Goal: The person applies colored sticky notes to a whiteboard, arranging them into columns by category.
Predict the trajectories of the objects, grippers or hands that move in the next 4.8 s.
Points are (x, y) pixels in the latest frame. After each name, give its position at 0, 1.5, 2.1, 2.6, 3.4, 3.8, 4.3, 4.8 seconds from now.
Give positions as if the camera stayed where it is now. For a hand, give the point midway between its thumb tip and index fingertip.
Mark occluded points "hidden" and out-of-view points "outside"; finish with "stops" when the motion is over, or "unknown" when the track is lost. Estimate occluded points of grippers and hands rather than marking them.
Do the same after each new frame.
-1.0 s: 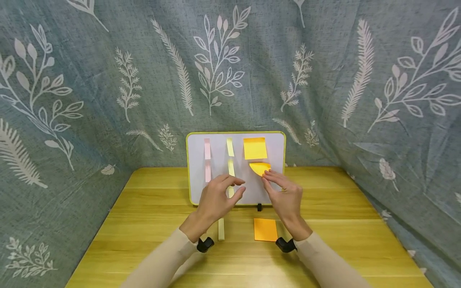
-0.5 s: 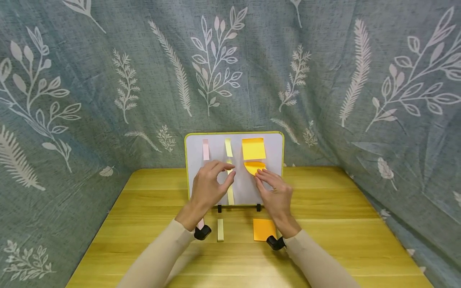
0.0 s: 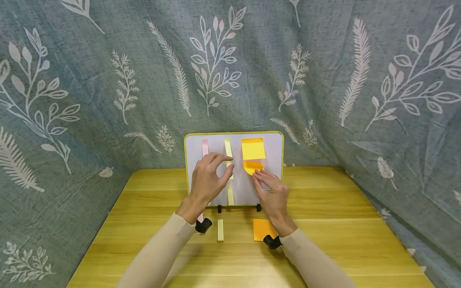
left hand: (238, 161) (247, 148) stops
right hand: (258, 174) (255, 178) (253, 179) (251, 178) (251, 180) (255, 179) (262, 178) (266, 177)

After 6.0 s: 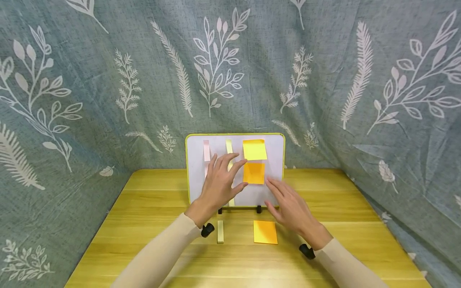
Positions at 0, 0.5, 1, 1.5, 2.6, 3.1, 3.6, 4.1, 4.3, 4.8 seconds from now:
orange square sticky note: (265, 232) (265, 232) (265, 232) (265, 232) (265, 232) (264, 230) (262, 229) (263, 227) (263, 225) (266, 222)
left hand: (252, 171) (257, 199) (259, 220) (259, 228) (259, 231) (260, 231) (260, 230) (262, 228) stops
right hand: (269, 189) (266, 204) (263, 221) (266, 228) (265, 232) (267, 230) (268, 230) (269, 223) (270, 221) (273, 214)

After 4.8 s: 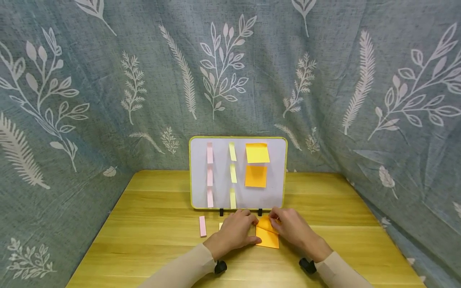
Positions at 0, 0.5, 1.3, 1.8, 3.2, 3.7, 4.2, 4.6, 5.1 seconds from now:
orange square sticky note: (267, 225) (268, 221) (271, 217) (275, 212) (263, 196) (258, 195) stops
left hand: (264, 229) (263, 229) (263, 228) (264, 229) (256, 211) (247, 200) (246, 199) (248, 200) (252, 204)
right hand: (274, 217) (275, 212) (280, 208) (284, 202) (270, 201) (263, 199) (260, 198) (259, 198) (258, 201)

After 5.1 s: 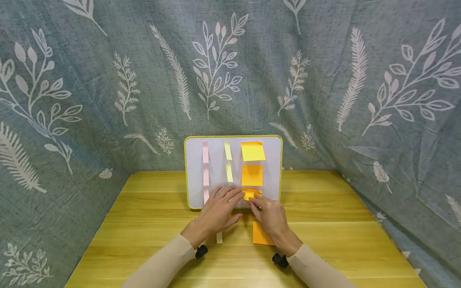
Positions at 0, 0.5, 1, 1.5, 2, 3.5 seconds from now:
right hand: (254, 199) (255, 201) (254, 203) (253, 205) (254, 206) (260, 206)

